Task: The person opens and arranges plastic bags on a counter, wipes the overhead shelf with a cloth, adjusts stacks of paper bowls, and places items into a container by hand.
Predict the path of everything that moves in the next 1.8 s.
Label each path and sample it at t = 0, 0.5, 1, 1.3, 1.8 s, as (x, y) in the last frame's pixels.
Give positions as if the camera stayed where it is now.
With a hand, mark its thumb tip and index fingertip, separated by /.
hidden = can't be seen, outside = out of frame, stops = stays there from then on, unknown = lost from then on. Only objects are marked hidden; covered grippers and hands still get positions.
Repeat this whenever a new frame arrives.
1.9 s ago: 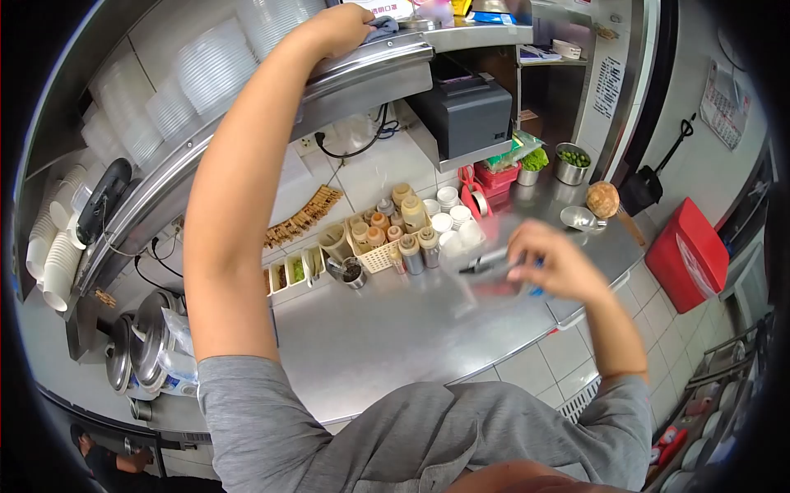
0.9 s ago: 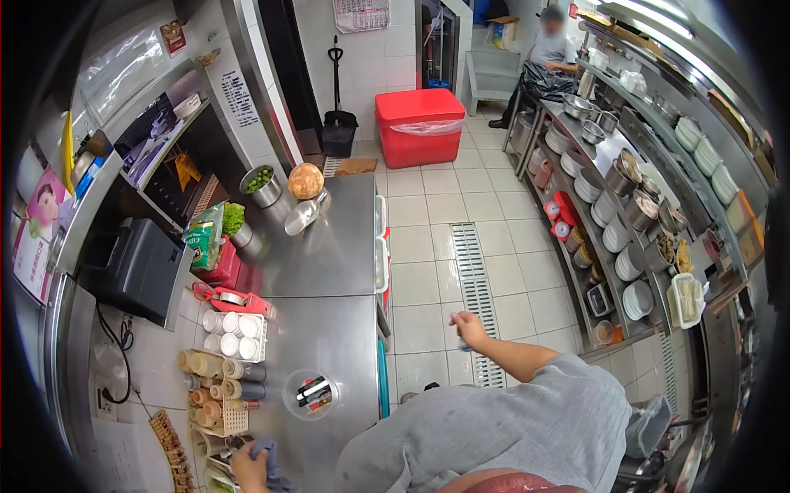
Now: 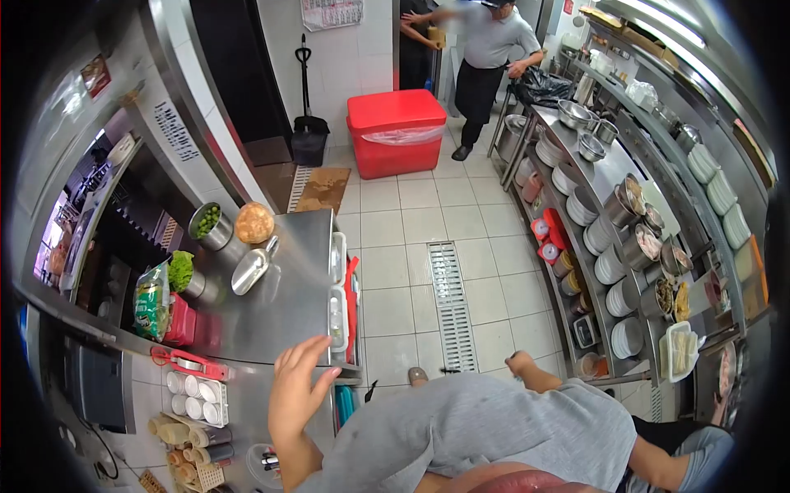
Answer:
small blue item: (454, 376) (480, 323) (498, 278) (477, 270) (452, 263)
left hand: (336, 373)/(325, 343) (372, 263)/(365, 239) (376, 173)/(372, 162) (417, 209)/(418, 203) (460, 247)/(458, 261)
right hand: (505, 362)/(510, 363) (486, 314)/(491, 317) (488, 263)/(498, 266) (473, 260)/(480, 259) (458, 257)/(452, 258)

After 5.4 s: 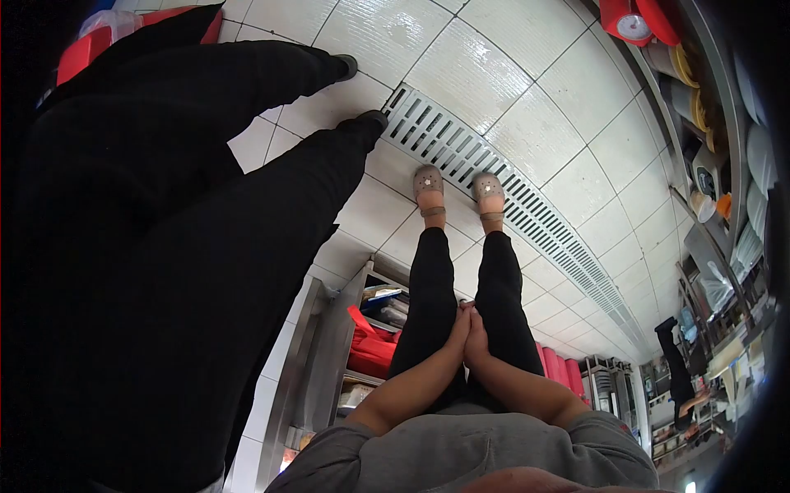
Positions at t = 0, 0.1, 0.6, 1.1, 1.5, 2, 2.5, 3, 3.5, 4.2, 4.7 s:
small blue item: hidden hidden hidden hidden hidden hidden (500, 289) (543, 330) (540, 331) hidden hidden
right hand: (473, 310)/(462, 308) (474, 311)/(462, 308) (474, 310)/(459, 306) (474, 310)/(459, 306) (475, 311)/(461, 306) (475, 310)/(461, 308) (485, 281)/(485, 279) (531, 302)/(531, 320) (520, 314)/(528, 320) (614, 307)/(610, 296) (516, 321)/(520, 306)

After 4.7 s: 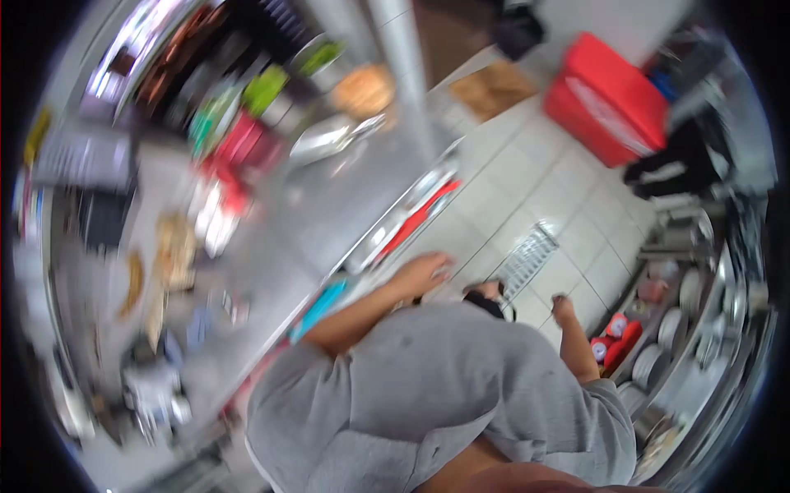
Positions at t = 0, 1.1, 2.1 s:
clear round plastic container: (230, 309) (220, 291) (210, 279)
bunch of black and silver markers: (228, 304) (222, 292) (185, 275)
left hand: (446, 277)/(450, 264) (234, 311)/(222, 303) (213, 285)/(202, 266)
right hand: (549, 299)/(552, 299) (362, 202)/(362, 200) (266, 282)/(256, 267)

